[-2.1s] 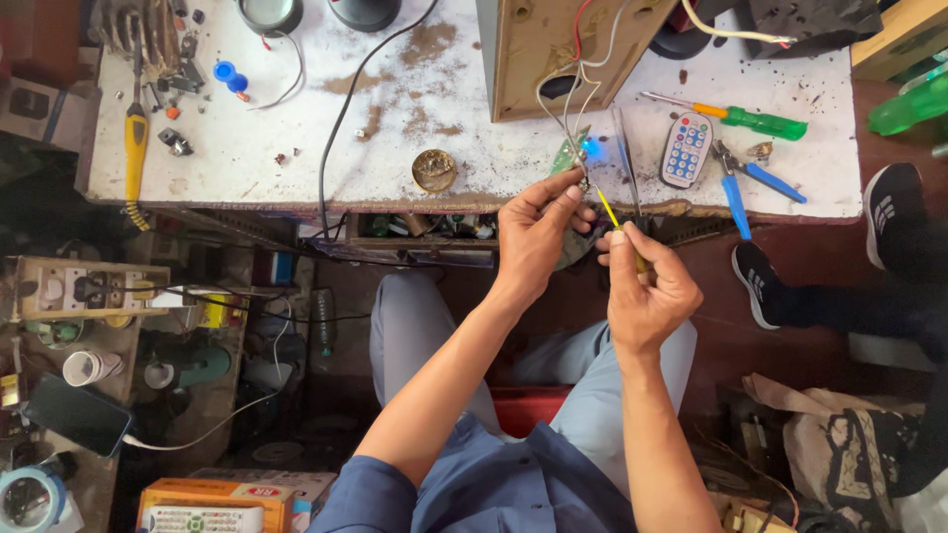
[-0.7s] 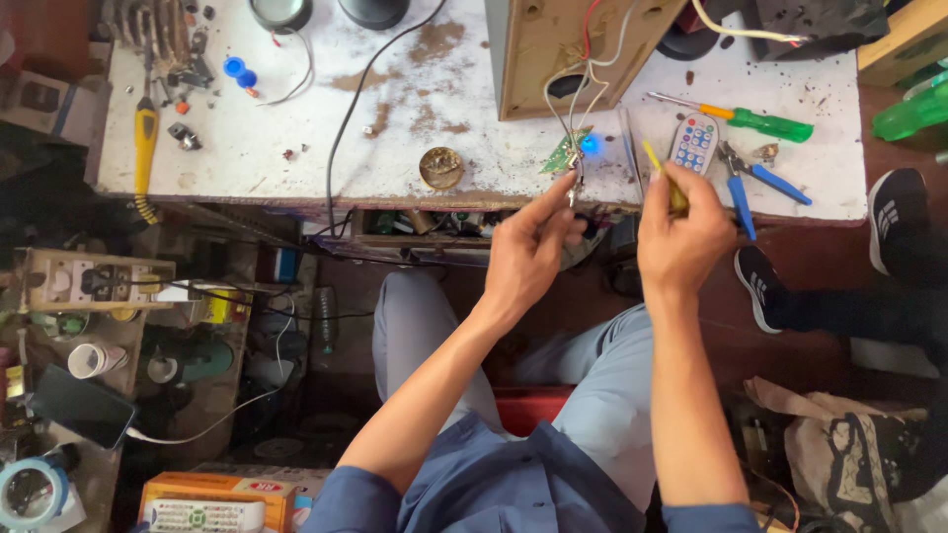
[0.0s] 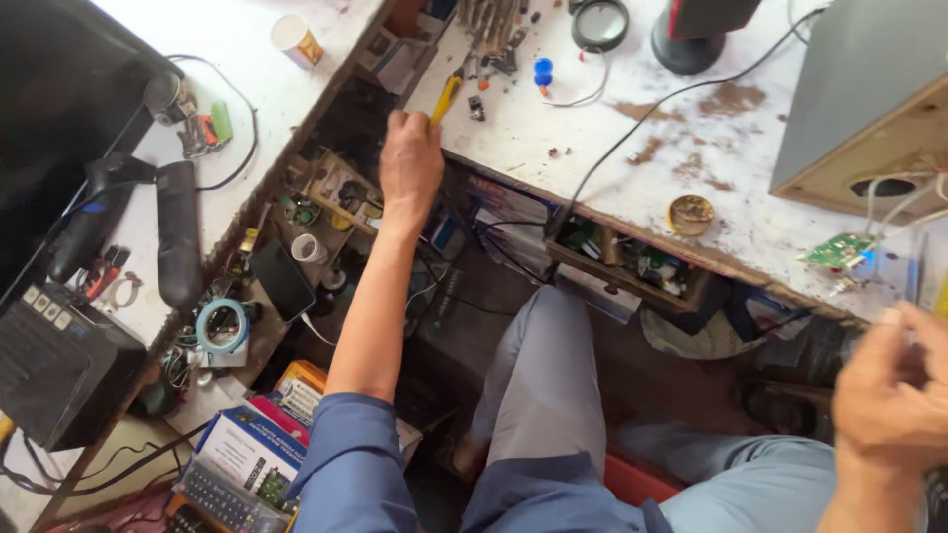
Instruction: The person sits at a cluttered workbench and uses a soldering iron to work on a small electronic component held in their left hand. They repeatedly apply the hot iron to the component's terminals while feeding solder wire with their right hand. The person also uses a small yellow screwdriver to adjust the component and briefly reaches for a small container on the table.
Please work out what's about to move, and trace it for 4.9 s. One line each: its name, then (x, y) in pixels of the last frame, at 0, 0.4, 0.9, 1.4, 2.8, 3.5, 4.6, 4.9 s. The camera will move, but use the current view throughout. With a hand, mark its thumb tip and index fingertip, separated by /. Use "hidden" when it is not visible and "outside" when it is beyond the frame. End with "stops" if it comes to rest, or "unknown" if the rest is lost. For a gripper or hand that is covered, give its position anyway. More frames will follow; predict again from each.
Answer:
yellow soldering iron: (447, 95) (497, 212) (830, 422) (922, 376) (790, 327) (797, 322) outside (874, 396)
left hand: (440, 123)/(427, 124) (496, 252)/(480, 255) (553, 339)/(560, 316) (537, 435)/(554, 435) (566, 427)/(598, 427) (571, 423)/(600, 424) (770, 325)/(779, 309) (708, 300)/(704, 280)
right hand: (885, 335)/(888, 319) (536, 276)/(540, 240) (823, 342)/(826, 329) outside/(933, 376) (783, 306)/(776, 292) (796, 303)/(788, 289) outside (847, 383)/(863, 372)

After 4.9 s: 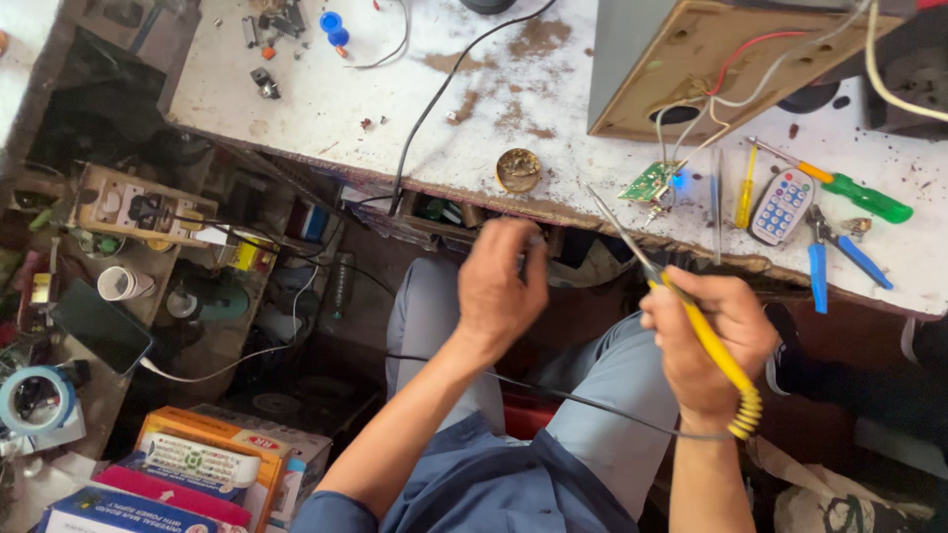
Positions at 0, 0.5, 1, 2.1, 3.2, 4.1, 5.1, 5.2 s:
yellow soldering iron: (681, 303) (618, 253) (614, 248) (861, 360) (795, 250) (817, 239) stops
small green circuit board with wires: (650, 184) (650, 184) (650, 184) (677, 183) (746, 196) (739, 191) (732, 187) (733, 186)
left hand: (544, 242)/(535, 224) (531, 187)/(493, 148) (531, 187)/(491, 150) (686, 193)/(668, 170) (732, 215)/(745, 196) (732, 205)/(726, 200) (728, 208)/(710, 197) (727, 208)/(710, 197)
right hand: (667, 293)/(678, 279) (598, 235)/(600, 226) (599, 230)/(603, 221) (896, 378)/(881, 350) (742, 228)/(798, 219) (755, 215)/(822, 211) stops

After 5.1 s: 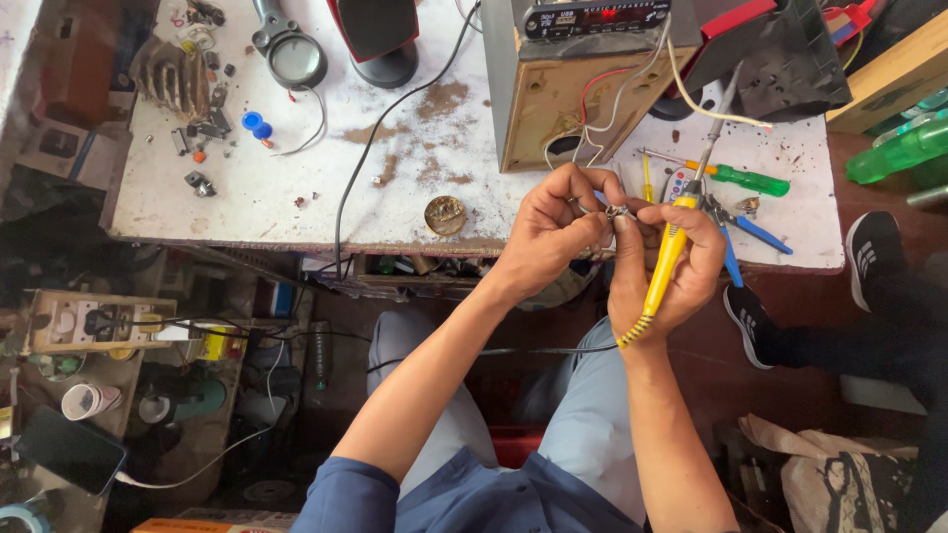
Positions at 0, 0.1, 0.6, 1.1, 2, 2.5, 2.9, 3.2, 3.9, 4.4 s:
yellow soldering iron: (677, 234) (677, 230) (677, 229) (786, 297) (696, 365) (687, 360) stops
small green circuit board with wires: (597, 204) (597, 203) (597, 203) (592, 204) (583, 210) stops
left hand: (605, 221)/(588, 214) (605, 221)/(587, 214) (607, 220)/(589, 214) (599, 221)/(581, 215) stops
right hand: (622, 222)/(670, 211) (623, 221)/(669, 209) (625, 218)/(668, 205) (773, 326)/(812, 270) (687, 358)/(695, 333) (673, 349)/(681, 323) stops

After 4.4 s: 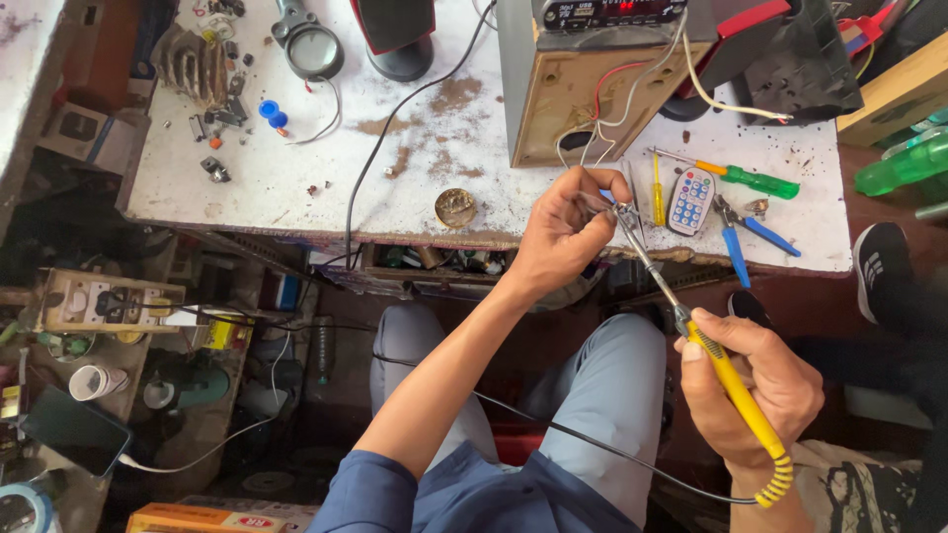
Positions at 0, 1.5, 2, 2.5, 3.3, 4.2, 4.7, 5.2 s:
yellow soldering iron: (705, 348) (732, 273) (689, 225) (691, 226) (688, 232) (676, 249) (695, 242) (693, 241)
small green circuit board with wires: (601, 204) (606, 192) (620, 197) (625, 201) (618, 212) stops
left hand: (612, 217)/(599, 212) (610, 203)/(599, 199) (619, 199)/(618, 195) (628, 204)/(635, 193) (620, 209)/(623, 206) (615, 210)/(618, 215) (620, 211)/(628, 213) (620, 215)/(627, 214)
right hand: (694, 339)/(705, 315) (729, 267)/(722, 248) (655, 207)/(682, 194) (658, 209)/(685, 199) (652, 215)/(675, 213) (643, 229)/(661, 234) (637, 223)/(673, 222) (639, 222)/(674, 221)

